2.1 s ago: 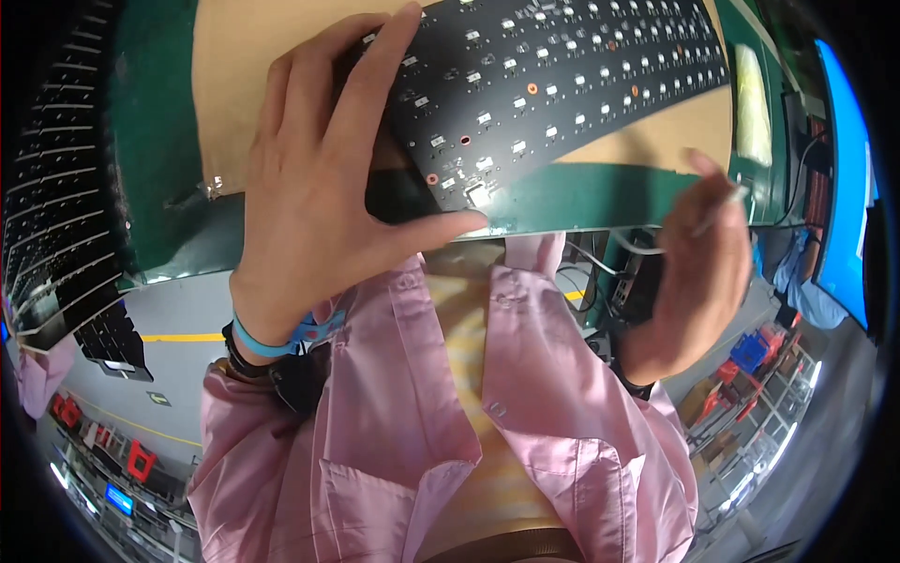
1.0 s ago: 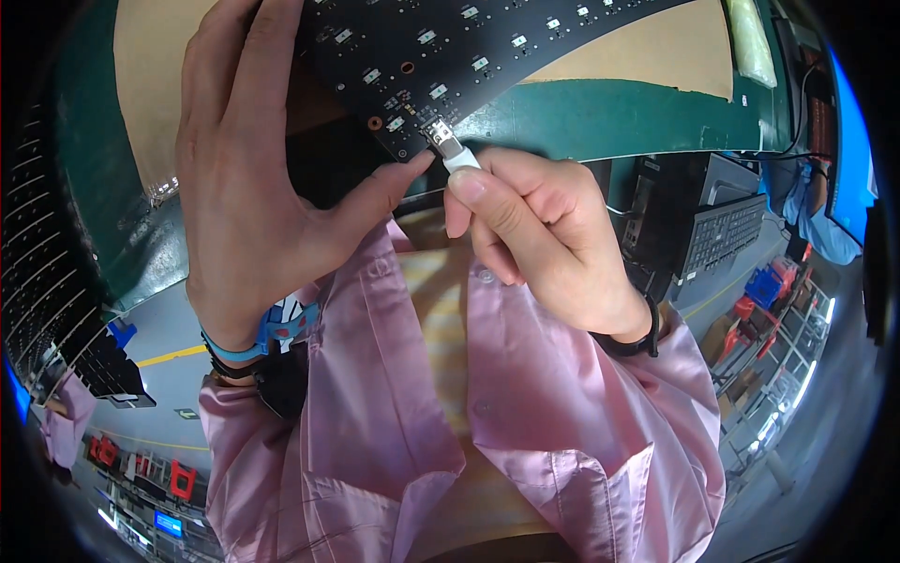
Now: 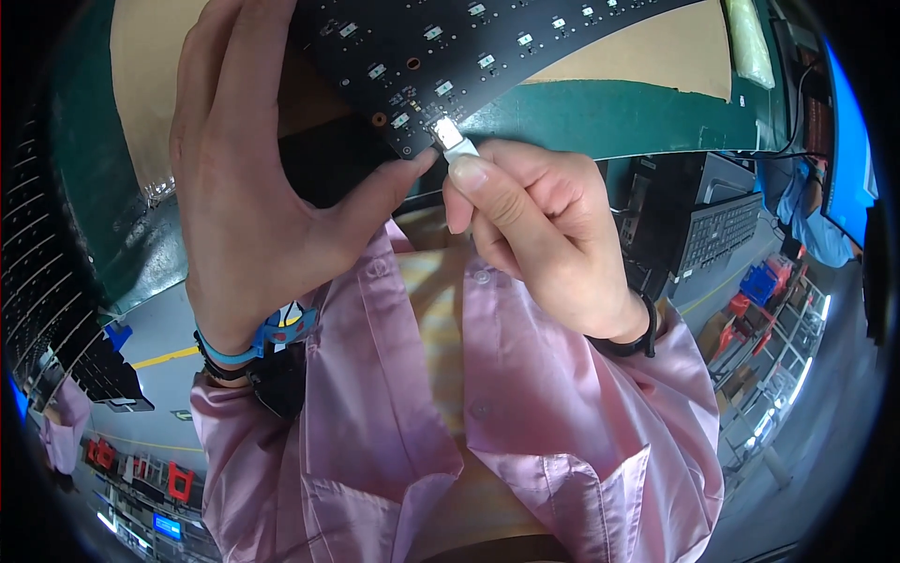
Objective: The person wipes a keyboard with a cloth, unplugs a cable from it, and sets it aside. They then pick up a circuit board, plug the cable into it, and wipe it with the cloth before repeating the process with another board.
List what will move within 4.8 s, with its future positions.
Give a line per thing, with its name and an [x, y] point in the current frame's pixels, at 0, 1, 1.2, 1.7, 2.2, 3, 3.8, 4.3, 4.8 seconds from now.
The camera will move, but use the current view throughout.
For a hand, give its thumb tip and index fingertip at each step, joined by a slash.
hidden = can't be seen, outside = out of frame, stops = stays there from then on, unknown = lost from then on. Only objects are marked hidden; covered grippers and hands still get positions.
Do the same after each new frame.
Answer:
black keyboard circuit board: [485, 35] outside outside hidden outside outside outside outside outside
keyboard switch plate: hidden [363, 92] [364, 89] hidden outside outside outside outside outside
white USB cable: [461, 152] [478, 141] stops
rolled pale yellow cloth: [750, 42] [750, 42] [750, 42] [750, 42] outside outside [516, 206] [538, 267] outside
left hand: [409, 162]/outside [329, 85]/[288, 66] [348, 71]/[304, 44] unknown
right hand: [462, 161]/[454, 230] outside outside unknown

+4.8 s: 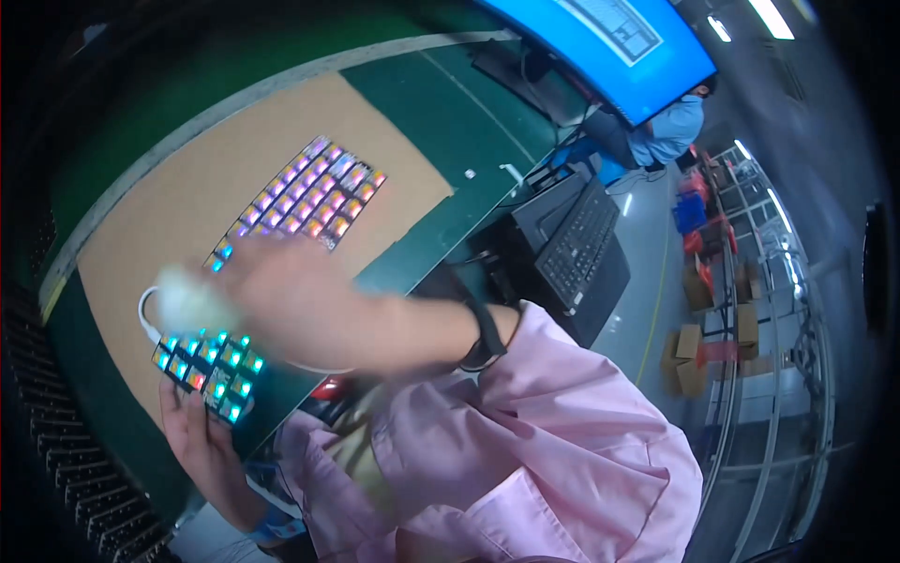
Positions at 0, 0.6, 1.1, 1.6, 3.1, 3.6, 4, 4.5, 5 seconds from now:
black keyboard circuit board: [274, 232] [282, 223] [259, 249] [268, 235] [278, 248] [268, 235] [259, 249] [275, 226] [301, 204]
keyboard switch plate: [274, 232] [282, 223] [259, 249] [268, 235] hidden hidden hidden hidden [274, 230]
white USB cable: [145, 303] [145, 303] [145, 303] [145, 303] [145, 303] [145, 303] [145, 303] [249, 378] [234, 360]
rolled pale yellow cloth: [194, 303] [166, 292] [196, 392] [144, 353] hidden [478, 134] stops
left hand: [190, 391]/[177, 354] [189, 388]/[170, 353] [152, 396]/[164, 356] [183, 389]/[165, 354] [179, 337]/[169, 353] [160, 306]/[156, 301] [153, 326]/[116, 303] [246, 304]/[217, 194] [259, 304]/[215, 156]
right hand: [253, 325]/[208, 267] [209, 303]/[187, 266] [241, 420]/[193, 376] [180, 377]/[158, 345] [393, 120]/[405, 108] [354, 133]/[363, 113] [364, 131]/[372, 108] [268, 395]/[281, 369] [241, 371]/[249, 381]

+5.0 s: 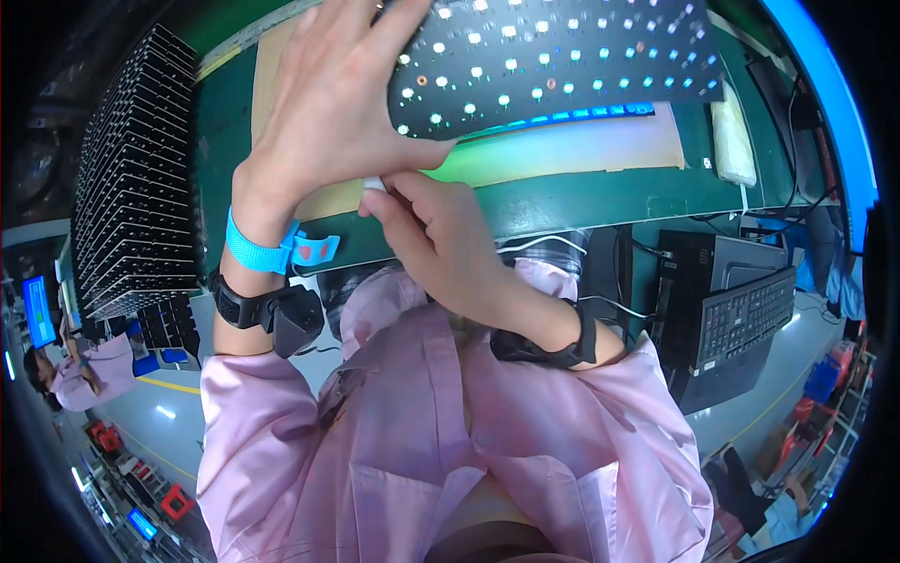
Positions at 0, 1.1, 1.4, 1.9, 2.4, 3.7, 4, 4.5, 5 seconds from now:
black keyboard circuit board: [527, 59] outside outside outside outside hidden hidden hidden hidden
black keyboard circuit board: hidden hidden hidden hidden [107, 321] [516, 136] [515, 127] [506, 118] [512, 121]
white USB cable: [374, 184] [635, 171] [624, 120] [626, 184] [626, 195] [641, 210] [652, 196] [653, 175] [653, 177]
left hand: [428, 139]/outside outside/[238, 6] outside [132, 341]/[46, 327] [136, 299]/[58, 324] [408, 208]/[410, 88] [410, 202]/[416, 76] [404, 196]/[411, 70] [410, 194]/[415, 72]
right hand: [367, 191]/[370, 206] [648, 120]/[625, 116] [617, 123]/[599, 123] [634, 118]/[611, 118] [635, 121]/[613, 117] [665, 148]/[645, 146] [672, 137]/[650, 140] [665, 130]/[640, 132] [664, 129]/[641, 129]

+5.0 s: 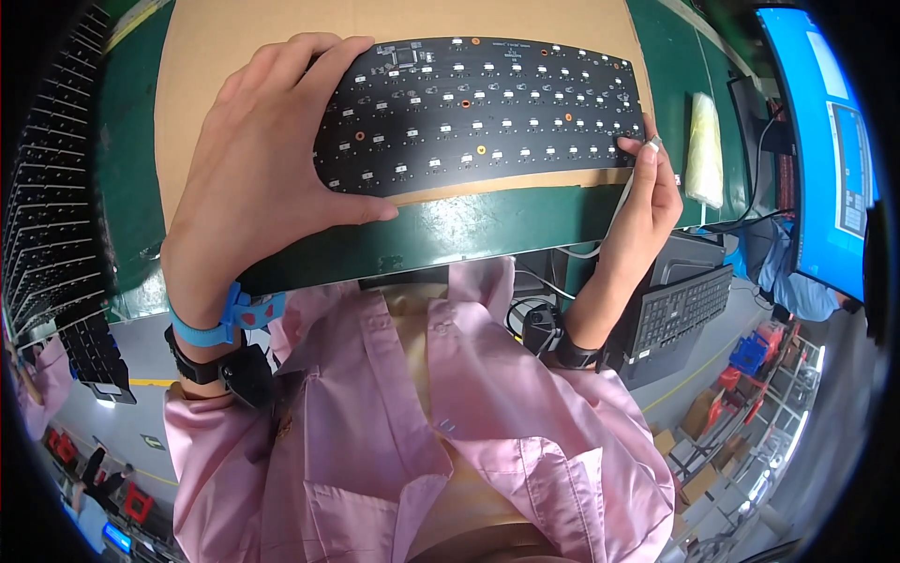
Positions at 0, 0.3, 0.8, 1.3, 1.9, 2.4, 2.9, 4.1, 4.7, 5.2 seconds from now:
black keyboard circuit board: [481, 115] [443, 121] [424, 162] [416, 174] [420, 163] [464, 104] [507, 110] [429, 102] [391, 97] [428, 92]
keyboard switch plate: hidden hidden hidden hidden hidden hidden [484, 30] [433, 97] [389, 96] [426, 91]
white USB cable: [626, 194] [673, 197] [379, 261] [381, 259] [379, 243] [408, 247] stops
rolled pale yellow cloth: [705, 151] [705, 151] [705, 151] [705, 151] [705, 151] [705, 151] [705, 151] [705, 151] [613, 6] [701, 118]
left hand: [346, 197]/[367, 42] [283, 231]/[273, 30] [350, 264]/[307, 98] [354, 260]/[285, 99] [342, 239]/[307, 98] [316, 208]/[312, 192] [166, 119]/[128, 107] [244, 207]/[255, 139] [250, 196]/[258, 128] [250, 192]/[260, 126]
right hand: [649, 148]/[620, 138] [666, 200]/[628, 180] [375, 283]/[364, 307] [371, 280]/[363, 306] [360, 266]/[353, 289] [620, 73]/[637, 65] [704, 49]/[726, 35] [559, 199]/[550, 182] [583, 56]/[663, 11] [684, 118]/[720, 103]

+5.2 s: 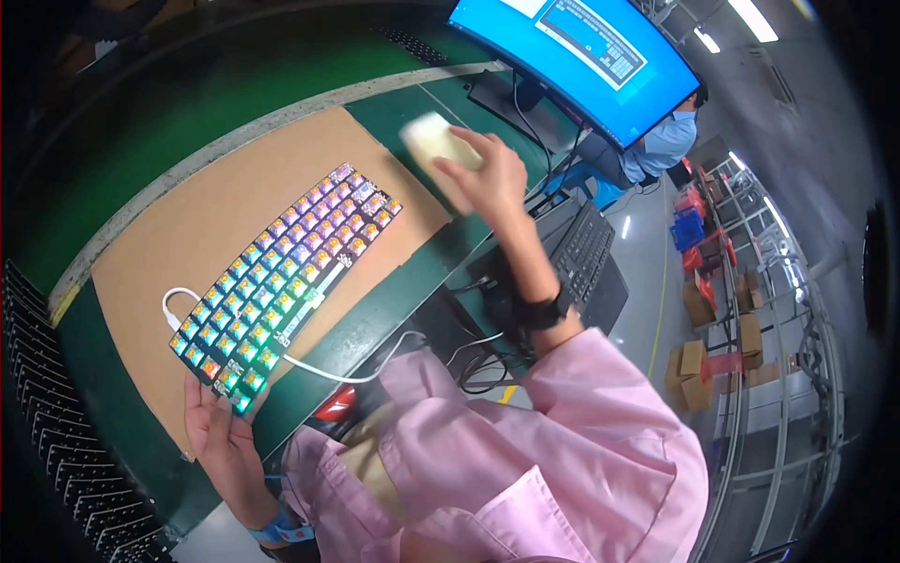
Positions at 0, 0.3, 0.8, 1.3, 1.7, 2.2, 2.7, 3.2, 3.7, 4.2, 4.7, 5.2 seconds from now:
black keyboard circuit board: [281, 279] [297, 257] [281, 291] [274, 290] [266, 240] [273, 257] [286, 227] [275, 202] [272, 188] [151, 128] [144, 120] hidden
keyboard switch plate: [281, 279] [296, 258] [282, 286] [277, 283] [237, 214] [259, 233] [277, 248] stops
white USB cable: [345, 379] [345, 379] [345, 379] [345, 379] [345, 379] [345, 379] [283, 397] [252, 338] [242, 288] [354, 210] [370, 221] [390, 201]
rolled pale yellow cloth: [440, 155] [176, 335] [475, 143] [485, 158] stops
left hand: [220, 398]/[201, 355] [220, 404]/[193, 361] [216, 405]/[197, 360] [245, 431]/[165, 364] [162, 343]/[137, 332] [175, 312]/[135, 306] [266, 287]/[232, 188] [283, 247]/[231, 112] [288, 210]/[263, 86] [191, 101]/[149, 80] [161, 73]/[120, 103] unknown
right hand: [430, 166]/[446, 132] [224, 349]/[214, 325] [473, 152]/[483, 124] [392, 245]/[380, 178] [389, 133]/[395, 113] [325, 156]/[338, 117] [288, 376]/[295, 352] [264, 343]/[275, 362] [247, 296]/[262, 317] [352, 210]/[350, 233] [370, 219]/[377, 229] [387, 213]/[377, 233]

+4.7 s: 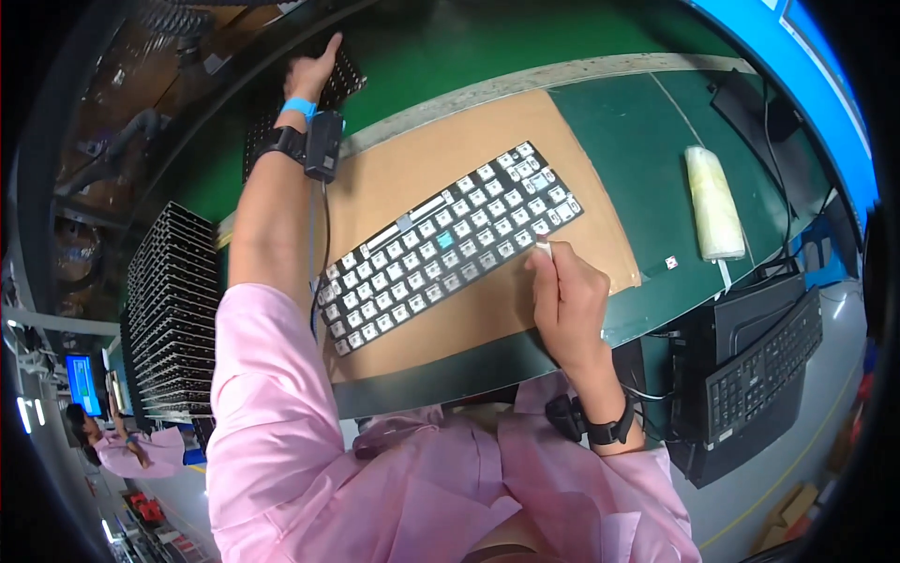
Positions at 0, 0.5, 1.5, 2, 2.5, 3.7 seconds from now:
black keyboard circuit board: hidden hidden [157, 448] [368, 214] [415, 198] [427, 231]
white USB cable: [544, 249] [563, 242] [540, 375] [567, 329] [550, 201] [490, 264]
right hand: [537, 254]/[542, 267] [556, 254]/[544, 268] [550, 247]/[505, 250] [544, 223]/[531, 195] [542, 197]/[519, 186] [484, 267]/[470, 293]

